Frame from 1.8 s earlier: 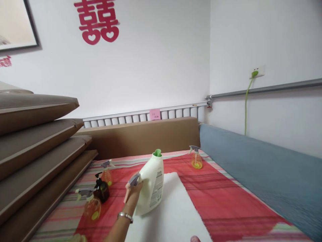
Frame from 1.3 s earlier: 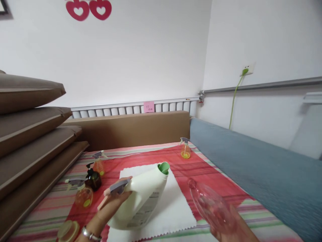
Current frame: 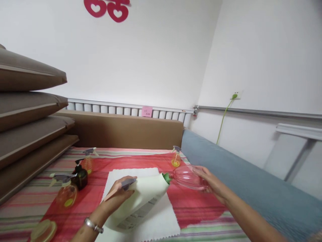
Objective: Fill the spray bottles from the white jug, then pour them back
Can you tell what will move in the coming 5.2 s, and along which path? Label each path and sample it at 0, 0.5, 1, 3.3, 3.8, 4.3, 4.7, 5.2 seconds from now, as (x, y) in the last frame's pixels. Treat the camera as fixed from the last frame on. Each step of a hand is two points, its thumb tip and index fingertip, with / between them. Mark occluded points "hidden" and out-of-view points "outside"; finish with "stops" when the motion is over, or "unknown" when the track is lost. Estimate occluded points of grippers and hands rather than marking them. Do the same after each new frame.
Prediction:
white jug with green spout: (141, 200) (141, 200) (142, 200) (133, 169) (133, 172) (135, 169) stops
clear pink bottle: (189, 177) (188, 175) (182, 168) (180, 190) (158, 184) (142, 204) (142, 204) (141, 206)
grey spray head with pink trigger: (126, 184) (127, 184) (127, 185) (109, 171) (112, 175) (89, 175) (84, 172) (122, 182)
left hand: (131, 190)/(135, 180) (131, 190)/(136, 180) (131, 191)/(136, 181) (121, 169)/(117, 167) (124, 174)/(120, 169) (104, 162)/(108, 159) (97, 159)/(105, 154) (132, 173)/(133, 171)
right hand: (192, 168)/(192, 168) (190, 165)/(192, 164) (181, 165)/(184, 155) (188, 189)/(186, 191) (168, 180)/(161, 178) (153, 191)/(147, 191) (152, 193)/(146, 192) (153, 194)/(145, 193)

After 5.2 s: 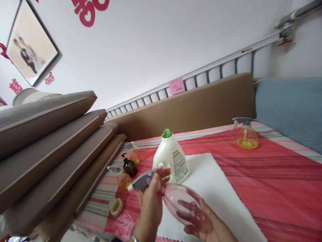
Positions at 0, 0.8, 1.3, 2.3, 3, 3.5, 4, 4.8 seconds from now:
clear pink bottle: (185, 206) (180, 209) (180, 209) (187, 216) (177, 209) (180, 206) (181, 214) (182, 202)
grey spray head with pink trigger: (142, 182) (140, 177) (141, 178) (146, 181) (139, 181) (139, 180) (141, 178) (144, 173)
left hand: (153, 172)/(157, 167) (152, 170)/(160, 172) (152, 170)/(161, 172) (160, 173)/(167, 183) (151, 172)/(157, 183) (152, 170)/(157, 180) (153, 171)/(158, 179) (156, 173)/(152, 174)
right hand: (198, 194)/(189, 189) (191, 217)/(181, 190) (191, 212)/(183, 193) (197, 198)/(185, 209) (192, 214)/(184, 197) (187, 232)/(191, 197) (190, 207)/(181, 198) (190, 225)/(196, 191)

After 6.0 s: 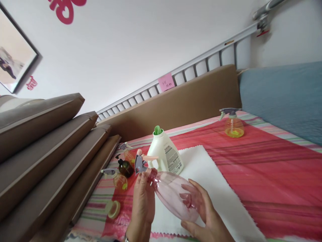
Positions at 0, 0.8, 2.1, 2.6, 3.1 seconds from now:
grey spray head with pink trigger: (140, 163) (143, 166) (140, 170) (141, 170) (140, 167)
left hand: (145, 170)/(149, 171) (150, 173)/(152, 174) (149, 175)/(141, 161) (151, 175)/(149, 168) (150, 174)/(148, 173)
right hand: (186, 218)/(190, 182) (191, 190)/(178, 195) (190, 210)/(183, 183) (193, 196)/(190, 177) (194, 197)/(188, 180)

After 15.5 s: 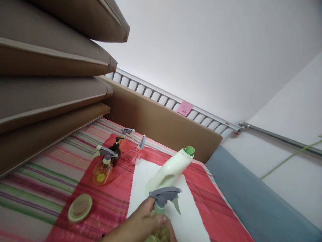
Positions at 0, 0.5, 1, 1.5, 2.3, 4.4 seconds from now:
white jug with green spout: (170, 171) (170, 171) (170, 171) (170, 171) (170, 171) (162, 188)
ribbed yellow-green bottle: (160, 232) (155, 234) (155, 232) (154, 230) (156, 228) (218, 231)
grey spray head with pale green trigger: (165, 196) (161, 193) (158, 190) (156, 185) (125, 171) (142, 174)
left hand: (165, 215)/(169, 196) (164, 213)/(165, 204) (160, 208)/(164, 194) (161, 203)/(165, 190) (135, 173)/(139, 169) (162, 188)/(157, 174)
right hand: (158, 216)/(153, 208) outside/(155, 209) (153, 240)/(156, 207) (153, 236)/(156, 206) (154, 235)/(161, 212) (216, 240)/(213, 212)

